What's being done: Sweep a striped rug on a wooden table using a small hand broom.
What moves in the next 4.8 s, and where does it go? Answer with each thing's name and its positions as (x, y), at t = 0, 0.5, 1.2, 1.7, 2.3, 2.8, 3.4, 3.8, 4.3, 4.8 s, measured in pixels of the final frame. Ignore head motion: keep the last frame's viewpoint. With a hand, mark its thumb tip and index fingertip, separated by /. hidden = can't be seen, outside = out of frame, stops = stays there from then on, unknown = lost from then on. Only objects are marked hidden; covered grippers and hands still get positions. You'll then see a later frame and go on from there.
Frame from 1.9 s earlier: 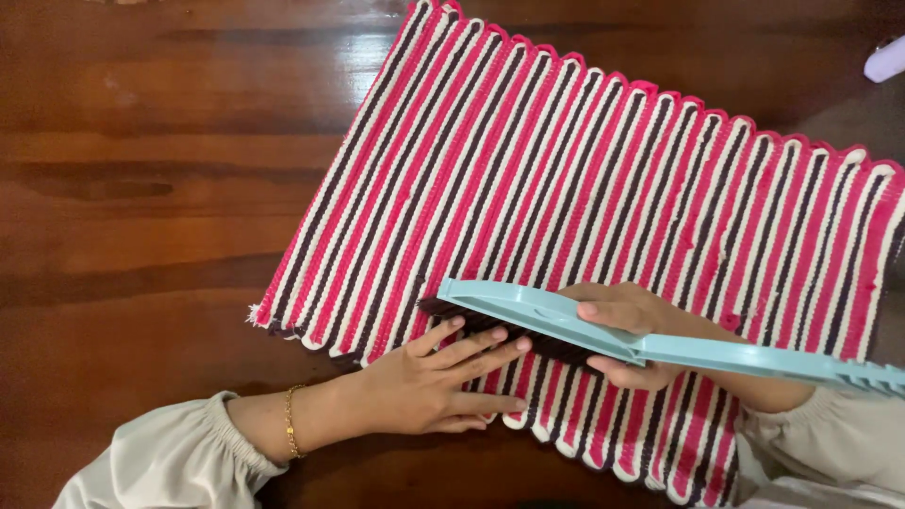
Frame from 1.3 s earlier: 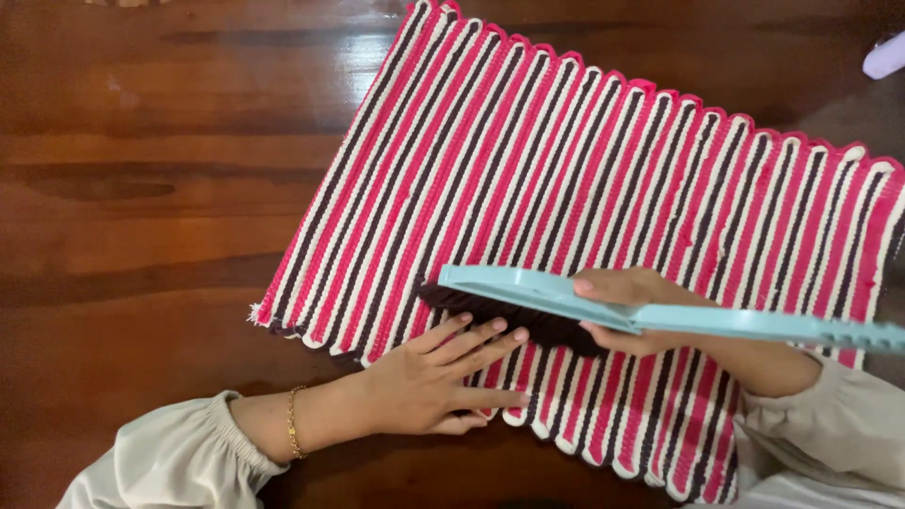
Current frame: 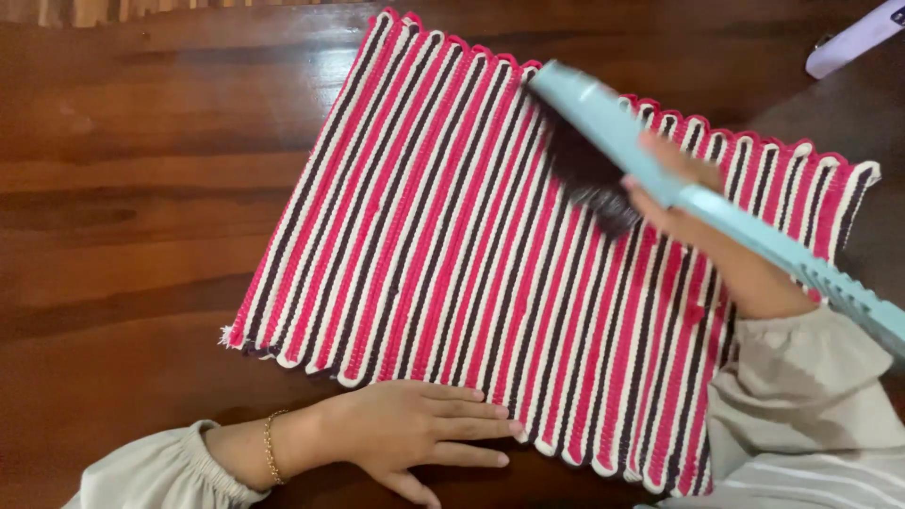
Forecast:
light blue hand broom: (643, 163) (751, 95) (577, 178) (548, 317) (593, 216) (643, 130) (581, 337) (729, 119) (655, 397) (839, 154)
pink, white and black striped rug: (537, 254) (528, 259) (529, 260) (546, 259) (547, 259) (549, 251) (518, 236) (513, 253) (512, 247) (504, 256)
left hand: (439, 508)/(505, 455) (452, 488)/(495, 448) (451, 486)/(494, 445) (454, 487)/(499, 452) (454, 489)/(499, 452) (468, 494)/(517, 413) (444, 397)/(473, 366) (449, 430)/(479, 401) (449, 400)/(471, 374) (457, 399)/(497, 372)
right hand: (628, 189)/(647, 147) (717, 117)/(789, 55) (623, 176)/(552, 190) (554, 341)/(544, 303) (581, 250)/(617, 199) (640, 157)/(660, 98) (590, 381)/(583, 314) (708, 149)/(753, 84) (675, 434)/(663, 372) (805, 182)/(885, 119)

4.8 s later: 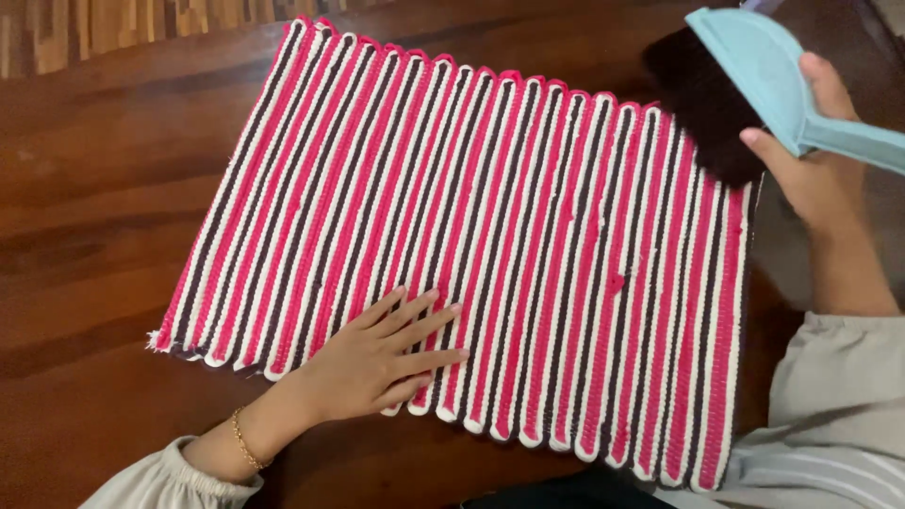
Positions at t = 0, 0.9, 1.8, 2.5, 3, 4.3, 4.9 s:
light blue hand broom: (771, 102) (780, 125) (520, 265) (525, 259) (698, 132) (594, 269) (591, 261)
pink, white and black striped rug: (467, 238) (447, 235) (475, 258) (470, 264) (462, 262) (459, 271) (459, 271)
left hand: (430, 383)/(467, 351) (437, 378)/(468, 341) (473, 396)/(499, 364) (468, 387)/(493, 365) (468, 386)/(494, 360) (463, 341)/(447, 294) (464, 359)/(456, 331)
right hand: (744, 133)/(808, 63) (764, 155)/(821, 91) (542, 268)/(498, 293) (545, 293)/(508, 290) (715, 153)/(741, 94) (636, 293)/(618, 274) (636, 282)/(614, 262)

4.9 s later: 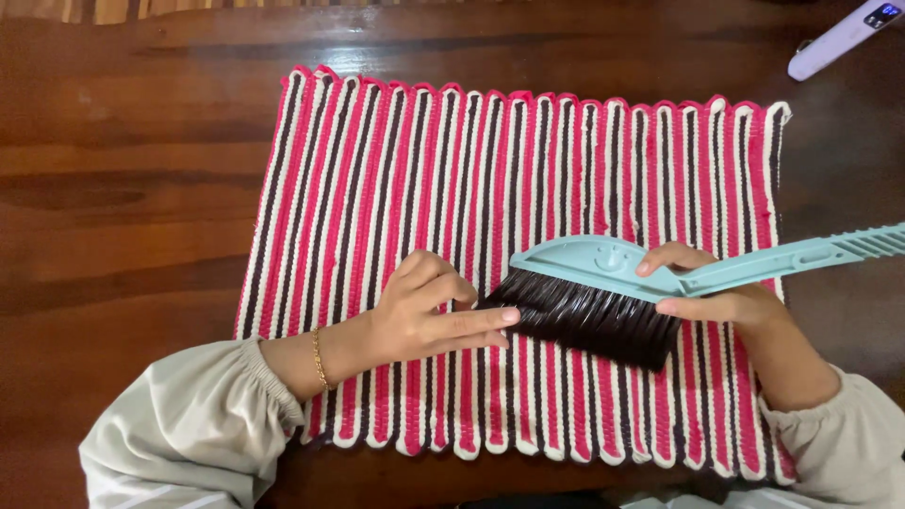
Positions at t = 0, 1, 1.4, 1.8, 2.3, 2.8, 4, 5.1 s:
light blue hand broom: (626, 279) (735, 154) (635, 310) (735, 181) (725, 164) (639, 339) (477, 111) (526, 136)
pink, white and black striped rug: (516, 263) (513, 258) (534, 272) (537, 270) (537, 259) (522, 263) (563, 275) (560, 277)
left hand: (505, 349)/(512, 316) (475, 458)/(491, 425) (490, 466)/(485, 441) (490, 471)/(498, 442) (496, 458)/(478, 443) (483, 458)/(472, 447) (516, 497)/(582, 466) (508, 494)/(573, 469)
right hand: (669, 304)/(650, 281) (736, 183)/(764, 133) (676, 328)/(652, 298) (756, 233)/(784, 183) (740, 211)/(756, 179) (694, 352)/(667, 326) (498, 137)/(475, 113) (529, 167)/(521, 148)

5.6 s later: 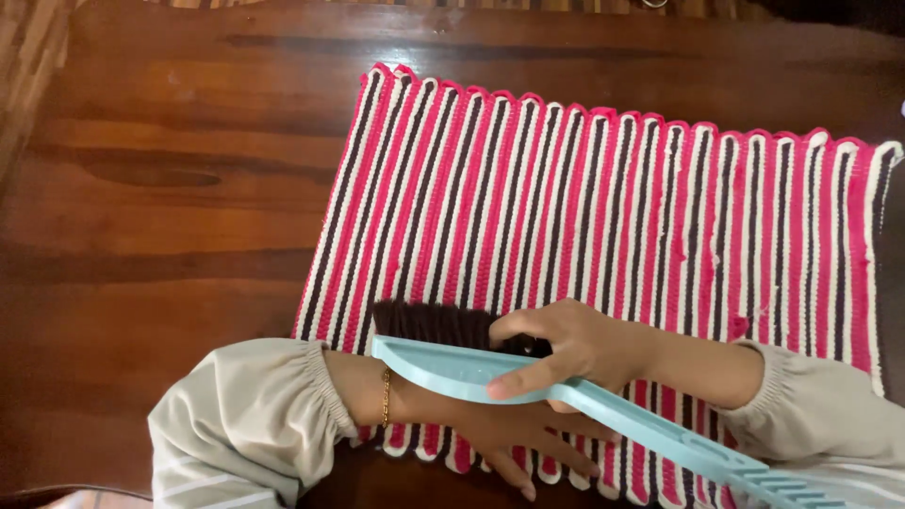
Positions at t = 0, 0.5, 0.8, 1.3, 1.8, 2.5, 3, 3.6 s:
light blue hand broom: (495, 379) (496, 352) (519, 317) (533, 317) (748, 62) (673, 91) (580, 286) (690, 201)
right hand: (544, 403)/(501, 393) (532, 377)/(500, 351) (551, 354)/(527, 303) (569, 335)/(526, 312) (709, 100)/(774, 14) (661, 134)/(704, 31) (599, 306)/(595, 226) (688, 244)/(721, 172)

